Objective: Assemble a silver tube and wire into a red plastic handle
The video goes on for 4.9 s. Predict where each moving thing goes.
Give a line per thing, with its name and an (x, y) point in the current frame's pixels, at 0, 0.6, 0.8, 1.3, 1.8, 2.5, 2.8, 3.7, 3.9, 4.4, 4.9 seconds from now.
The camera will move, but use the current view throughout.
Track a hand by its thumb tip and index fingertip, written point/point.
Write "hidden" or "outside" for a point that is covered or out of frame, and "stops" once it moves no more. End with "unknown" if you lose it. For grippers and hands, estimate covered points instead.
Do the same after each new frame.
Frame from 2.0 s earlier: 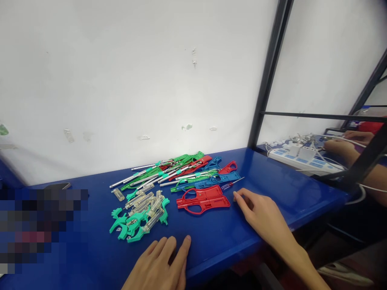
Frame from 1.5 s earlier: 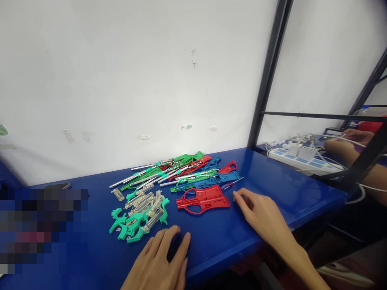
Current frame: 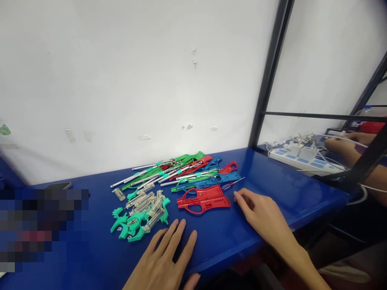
red plastic handle shell: (206, 205) (206, 205) (206, 205) (205, 212) (205, 219) (207, 219) (207, 222) stops
right hand: (236, 194)/(239, 206) (235, 193)/(236, 202) (229, 200)/(223, 194) (225, 208)/(228, 215) (224, 215)/(229, 220) (225, 205)/(222, 206) (225, 207)/(223, 208) stops

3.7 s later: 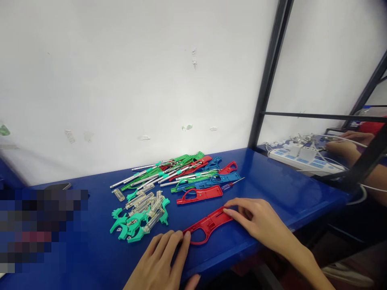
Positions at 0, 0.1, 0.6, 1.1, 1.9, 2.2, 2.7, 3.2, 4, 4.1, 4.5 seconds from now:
right hand: (225, 208)/(223, 210) (225, 208)/(223, 209) (225, 209)/(223, 210) (225, 209)/(223, 210) (226, 208)/(223, 210) (226, 208)/(223, 210) (226, 208)/(223, 210) (226, 208)/(223, 210) (223, 193)/(221, 195) (218, 184)/(216, 184) (200, 179)/(198, 172)

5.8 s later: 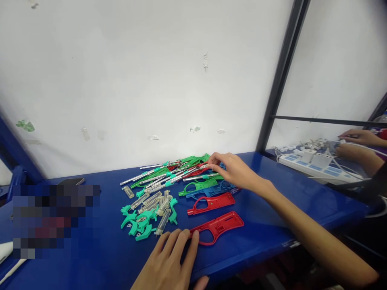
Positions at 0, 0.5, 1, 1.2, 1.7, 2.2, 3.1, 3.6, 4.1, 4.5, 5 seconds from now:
silver tube with white wire: (177, 179) (175, 180) (182, 175) (183, 175) (183, 220) (182, 228) (186, 231) (187, 231) (187, 232) stops
left hand: (199, 271)/(203, 234) (184, 249)/(195, 221) (177, 187)/(177, 178) (178, 183)/(177, 175) (177, 226)/(180, 213) (179, 236)/(181, 227) (183, 241)/(186, 230) (180, 240)/(184, 230) (183, 241)/(188, 228) (181, 241)/(188, 236) (182, 240)/(188, 235)
right hand: (208, 165)/(209, 167) (207, 168)/(207, 170) (208, 169)/(208, 173) (209, 168)/(209, 170) (217, 206)/(212, 206) (211, 220)/(207, 218) (210, 228)/(202, 222) (214, 225)/(199, 221) (211, 226)/(199, 225) (196, 236)/(193, 234) (196, 238)/(192, 235)

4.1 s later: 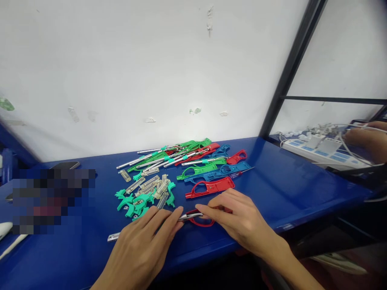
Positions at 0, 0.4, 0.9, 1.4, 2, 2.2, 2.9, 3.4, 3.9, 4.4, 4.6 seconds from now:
silver tube with white wire: (183, 217) (185, 220) (185, 219) (184, 219) (185, 220) (185, 220) (184, 222) (185, 221) (186, 223) stops
left hand: (179, 225)/(184, 213) (176, 225)/(184, 220) (177, 224)/(184, 219) (176, 223)/(184, 217) (178, 225)/(184, 218) (178, 228)/(185, 217) (173, 233)/(182, 225) (177, 232)/(183, 222) (171, 232)/(183, 225) stops
right hand: (209, 211)/(196, 210) (193, 221)/(190, 218) (193, 222)/(189, 219) (195, 225)/(189, 215) (195, 221)/(189, 219) (197, 220)/(189, 217) (197, 221)/(191, 217) (199, 221)/(192, 222) stops

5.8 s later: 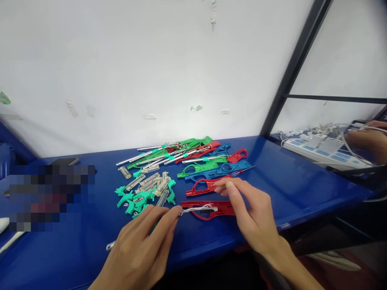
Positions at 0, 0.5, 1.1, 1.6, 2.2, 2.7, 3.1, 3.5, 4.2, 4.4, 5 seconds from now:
red plastic handle shell: (212, 209) (210, 214) (207, 218) (209, 218) stops
silver tube with white wire: (182, 212) (182, 212) (185, 214) (184, 215) (188, 215) stops
left hand: (169, 221)/(182, 210) (171, 220)/(183, 210) (173, 218)/(186, 211) (174, 218)/(185, 209) (173, 223)/(187, 214) (174, 225)/(190, 216) (175, 225)/(190, 216) (174, 227)/(189, 221) (168, 224)/(190, 221) (171, 226)/(191, 220) (175, 231)/(192, 222)
right hand: (226, 188)/(215, 188) (212, 220)/(206, 204) (215, 214)/(210, 213) (212, 219)/(207, 208) (217, 212)/(214, 214) (215, 213)/(215, 215) (216, 214)/(215, 215) (215, 214)/(214, 215) (215, 213)/(214, 215) (216, 210)/(214, 214) (217, 210)/(217, 212)

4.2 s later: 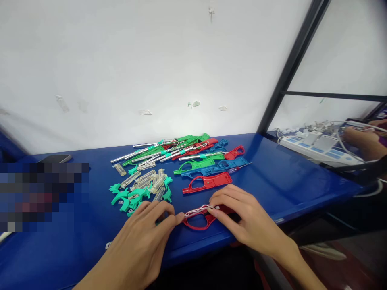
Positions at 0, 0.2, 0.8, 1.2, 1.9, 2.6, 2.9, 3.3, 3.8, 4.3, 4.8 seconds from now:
left hand: (163, 222)/(186, 218) (166, 223)/(186, 217) (170, 228)/(187, 219) (171, 226)/(187, 219) (171, 226)/(189, 215) (174, 227)/(190, 216) (191, 236)/(196, 216) (170, 227)/(189, 214) stops
right hand: (211, 210)/(210, 212) (212, 207)/(210, 211) (213, 207)/(213, 209) (214, 206)/(213, 210) (213, 206)/(211, 210) (213, 205)/(212, 209) (214, 202)/(212, 208) (215, 213)/(204, 214) (217, 209)/(209, 214) (216, 214)/(208, 220) (217, 209)/(209, 217)

